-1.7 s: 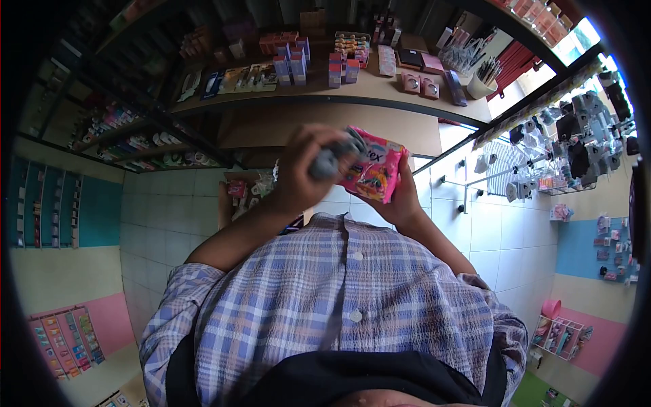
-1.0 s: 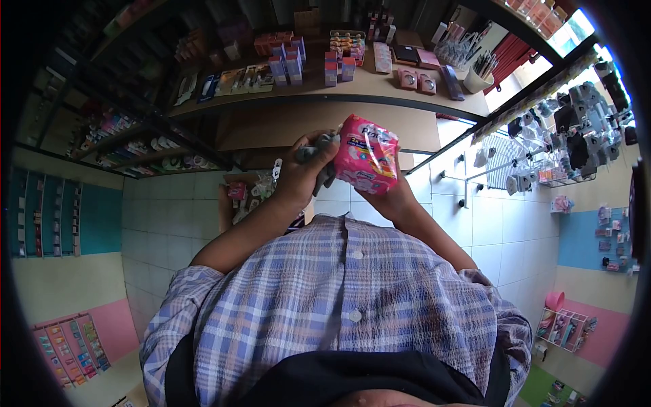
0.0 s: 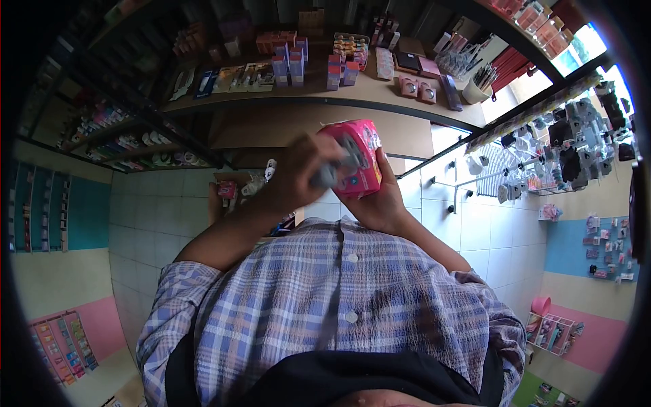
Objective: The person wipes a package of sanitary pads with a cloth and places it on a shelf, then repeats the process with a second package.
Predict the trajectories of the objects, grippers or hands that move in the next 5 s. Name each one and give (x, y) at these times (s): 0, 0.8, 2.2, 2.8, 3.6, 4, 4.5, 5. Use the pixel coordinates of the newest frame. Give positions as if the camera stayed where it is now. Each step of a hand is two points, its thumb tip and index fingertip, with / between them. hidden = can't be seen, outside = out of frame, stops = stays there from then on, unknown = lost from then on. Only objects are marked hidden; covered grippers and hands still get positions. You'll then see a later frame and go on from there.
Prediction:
pink Protex sanitary pad package: (353, 158) (411, 153) (468, 186) (469, 150) hidden hidden hidden hidden
gray cloth: (337, 166) (346, 142) (443, 211) (385, 152) hidden hidden hidden hidden
left hand: (336, 162)/(335, 143) (360, 146)/(352, 126) (451, 208)/(470, 186) (420, 167)/(398, 124) unknown
right hand: (381, 150)/(345, 147) (443, 148)/(400, 141) (484, 186)/(454, 174) (481, 176)/(465, 119) unknown

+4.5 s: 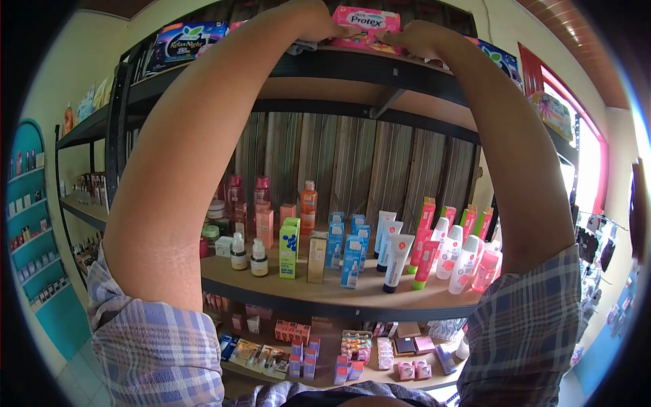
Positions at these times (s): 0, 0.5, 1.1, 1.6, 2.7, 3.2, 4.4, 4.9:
pink Protex sanitary pad package: (366, 30) (366, 44) (378, 50) (372, 51) hidden hidden hidden hidden
gray cloth: (300, 47) hidden hidden hidden outside hidden hidden hidden
left hand: (337, 32)/(309, 30) (348, 55)/(331, 45) (358, 55)/(345, 50) (346, 25)/(327, 21) outside outside outside outside
right hand: (371, 43)/(401, 49) (381, 64)/(394, 60) (400, 65)/(403, 61) (409, 33)/(422, 36) outside outside outside outside

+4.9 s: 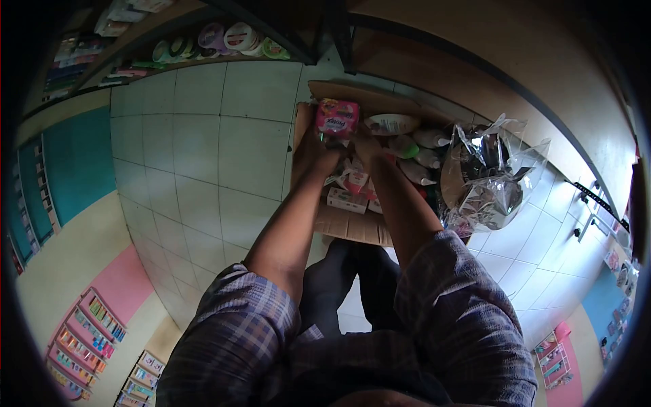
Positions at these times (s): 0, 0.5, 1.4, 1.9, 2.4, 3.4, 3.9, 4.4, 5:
pink Protex sanitary pad package: (337, 118) (343, 117) outside hidden hidden hidden hidden hidden hidden

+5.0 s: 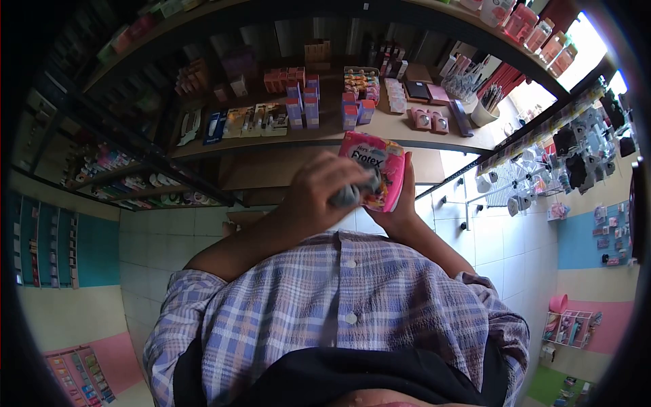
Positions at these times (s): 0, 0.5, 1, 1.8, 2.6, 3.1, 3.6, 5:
pink Protex sanitary pad package: (372, 170) (370, 184) (363, 217) (372, 225) (379, 190) (381, 190) (376, 195) (385, 175)
gray cloth: (355, 190) (340, 184) (339, 192) (327, 190) (342, 218) (330, 197) (314, 165) (349, 201)
left hand: (356, 190)/(365, 168) (340, 192)/(353, 175) (344, 203)/(354, 188) (334, 194)/(337, 178) (349, 217)/(345, 200) (338, 202)/(337, 187) (333, 169)/(326, 152) (352, 193)/(348, 181)
right hand: (413, 155)/(364, 145) (413, 162)/(357, 156) (377, 238)/(358, 186) (397, 248)/(371, 202) (401, 178)/(376, 183) (414, 178)/(370, 176) (411, 182)/(366, 181) (412, 171)/(387, 161)

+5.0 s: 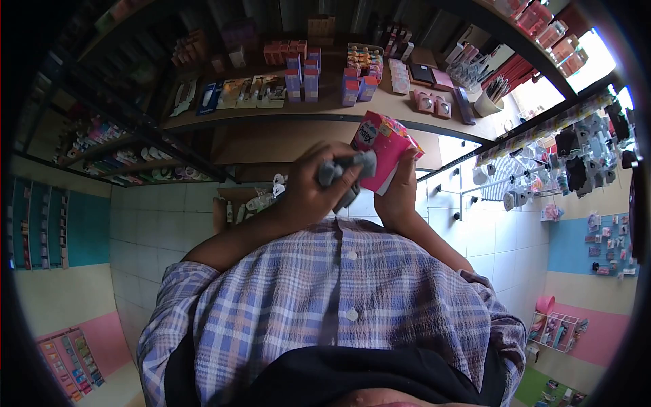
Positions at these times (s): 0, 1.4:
right hand: (415, 148)/(388, 137) (394, 151)/(386, 141)

